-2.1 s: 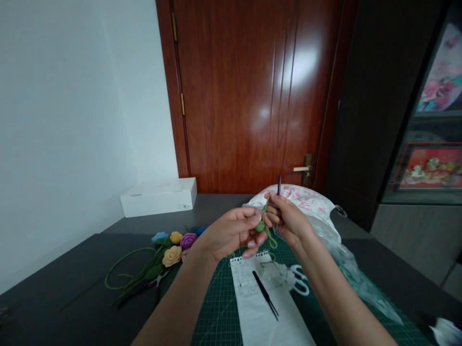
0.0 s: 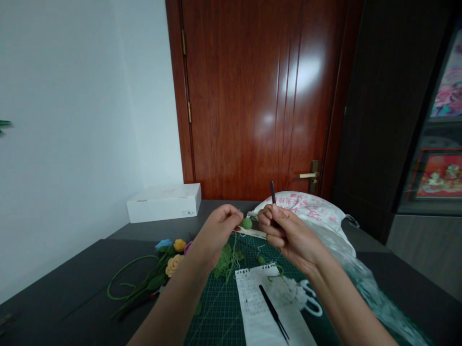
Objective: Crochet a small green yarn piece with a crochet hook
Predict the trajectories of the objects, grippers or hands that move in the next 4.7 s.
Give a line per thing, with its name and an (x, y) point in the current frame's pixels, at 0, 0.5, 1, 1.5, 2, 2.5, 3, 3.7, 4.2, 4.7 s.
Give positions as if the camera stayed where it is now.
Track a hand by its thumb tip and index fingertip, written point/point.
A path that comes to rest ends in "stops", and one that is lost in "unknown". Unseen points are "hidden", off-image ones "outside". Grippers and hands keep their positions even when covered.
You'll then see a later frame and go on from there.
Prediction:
small green crochet piece: (247, 223) (262, 229) (251, 221) (250, 209) (248, 208) (251, 214) (256, 224) (252, 222) (249, 217) (253, 221)
crochet hook with dark handle: (274, 204) (279, 215) (279, 210) (277, 200) (281, 201) (281, 201) (290, 212) (293, 202) (290, 203) (283, 206)
left hand: (246, 214)/(242, 221) (261, 241)/(259, 212) (236, 222)/(239, 227) (255, 217)/(253, 195) (253, 214)/(250, 195) (254, 219)/(249, 191) (259, 228)/(242, 180) (257, 224)/(244, 182) (253, 220)/(236, 179) (259, 223)/(231, 172)
right hand: (269, 205)/(268, 221) (273, 203)/(272, 209) (272, 203)/(271, 214) (270, 203)/(272, 221) (271, 204)/(272, 222) (270, 208)/(270, 222) (278, 221)/(275, 232) (284, 206)/(266, 218) (295, 189)/(283, 202) (280, 195)/(271, 205)

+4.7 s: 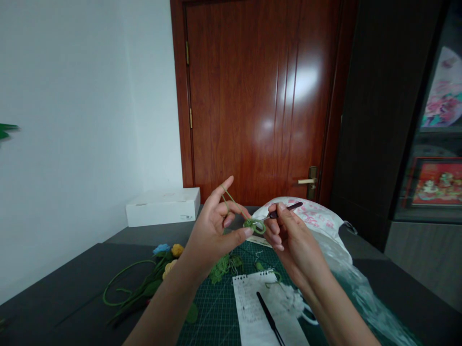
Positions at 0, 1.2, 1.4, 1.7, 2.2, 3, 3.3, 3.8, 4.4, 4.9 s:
crochet hook with dark handle: (279, 212) (267, 215) (265, 215) (268, 215) (276, 211) (280, 220) (281, 221) (285, 223) (279, 224) (284, 219)
left hand: (256, 228)/(231, 178) (249, 212)/(249, 199) (236, 201)/(247, 208) (244, 211)/(248, 215) (263, 229)/(252, 198) (258, 237)/(247, 190) (262, 240)/(250, 191) (264, 240)/(252, 192) (266, 238)/(250, 191) (263, 236)/(247, 190)
right hand: (276, 201)/(268, 211) (267, 207)/(263, 213) (266, 208)/(262, 216) (267, 208)/(264, 217) (273, 205)/(267, 213) (267, 217)/(272, 223) (270, 217)/(274, 220) (274, 222)/(275, 224) (274, 224)/(272, 227) (275, 215)/(279, 220)

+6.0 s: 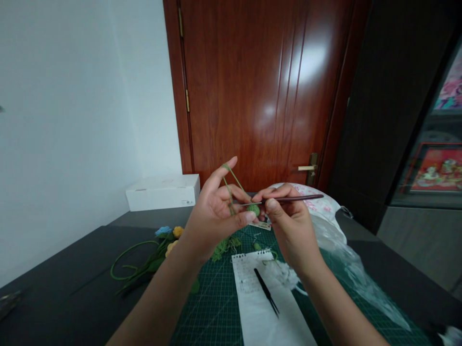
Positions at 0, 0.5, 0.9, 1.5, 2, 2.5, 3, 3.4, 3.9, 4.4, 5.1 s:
crochet hook with dark handle: (282, 200) (282, 201) (284, 200) (281, 197) (285, 198) (283, 198) (303, 227) (298, 197) (284, 193) (288, 194) (282, 196)
left hand: (259, 216)/(236, 161) (264, 213)/(250, 174) (264, 212)/(247, 172) (262, 208)/(245, 171) (264, 211)/(247, 173) (263, 210)/(231, 160) (270, 215)/(251, 180) (265, 221)/(246, 165) (265, 225)/(253, 174) (267, 217)/(253, 176) (264, 216)/(251, 179)
right hand: (266, 199)/(271, 202) (270, 198)/(278, 202) (271, 196)/(280, 201) (268, 194)/(274, 198) (273, 195)/(276, 198) (268, 195)/(273, 200) (270, 211)/(276, 213) (289, 197)/(285, 200) (281, 188)/(280, 201) (273, 194)/(274, 197) (268, 196)/(272, 200)

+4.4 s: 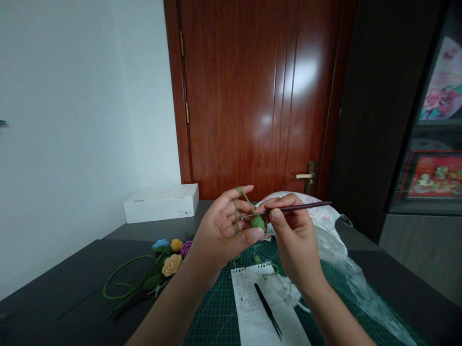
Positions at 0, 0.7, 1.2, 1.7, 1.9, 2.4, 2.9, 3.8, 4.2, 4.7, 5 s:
crochet hook with dark handle: (286, 209) (280, 211) (279, 212) (280, 211) (279, 212) (281, 210) (282, 209) (296, 205) (302, 207) (303, 209) (300, 206)
left hand: (266, 233)/(252, 191) (263, 231)/(250, 193) (263, 234)/(253, 195) (266, 236)/(257, 198) (267, 240)/(256, 199) (268, 236)/(255, 197) (266, 234)/(252, 193) (262, 231)/(254, 196) (263, 231)/(255, 197) stops
right hand: (271, 209)/(272, 212) (267, 211)/(270, 215) (265, 211)/(268, 217) (264, 212)/(267, 218) (264, 213)/(266, 219) (269, 209)/(270, 215) (274, 206)/(275, 212) (288, 204)/(289, 209) stops

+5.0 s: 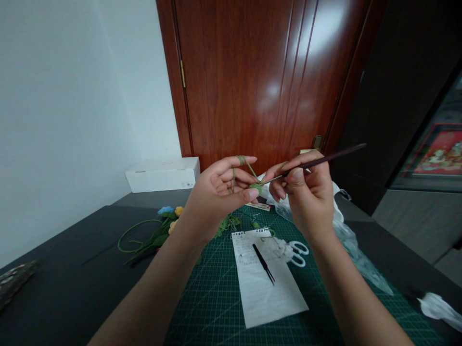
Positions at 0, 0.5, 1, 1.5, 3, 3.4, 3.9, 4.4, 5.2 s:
crochet hook with dark handle: (307, 165) (302, 165) (301, 164) (292, 165) (292, 165) (294, 164) stops
right hand: (294, 166)/(294, 171) (295, 162)/(293, 171) (292, 161)/(292, 170) (287, 160)/(284, 168) stops

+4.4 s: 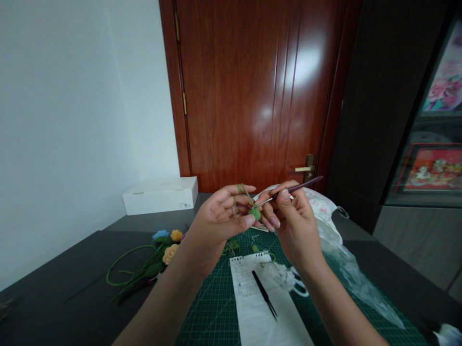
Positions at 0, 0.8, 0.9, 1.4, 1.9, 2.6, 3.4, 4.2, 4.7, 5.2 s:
crochet hook with dark handle: (288, 191) (288, 192) (288, 192) (289, 191) (287, 196) (286, 195) (285, 197) (290, 194) (309, 200) (333, 254)
left hand: (260, 218)/(254, 192) (259, 218)/(255, 193) (258, 217)/(255, 193) (259, 216)/(254, 194) (259, 221)/(256, 195) (260, 221)/(250, 188) (261, 218)/(247, 183) (259, 220)/(247, 183) (259, 224)/(249, 187) (262, 225)/(250, 187)
right hand: (280, 188)/(280, 197) (279, 189)/(278, 198) (280, 188)/(279, 198) (279, 190)/(279, 199) (277, 193)/(281, 201) (277, 193)/(281, 200) (267, 198)/(273, 201) (281, 195)/(281, 199) (291, 203)/(291, 203) (271, 229)/(264, 231)

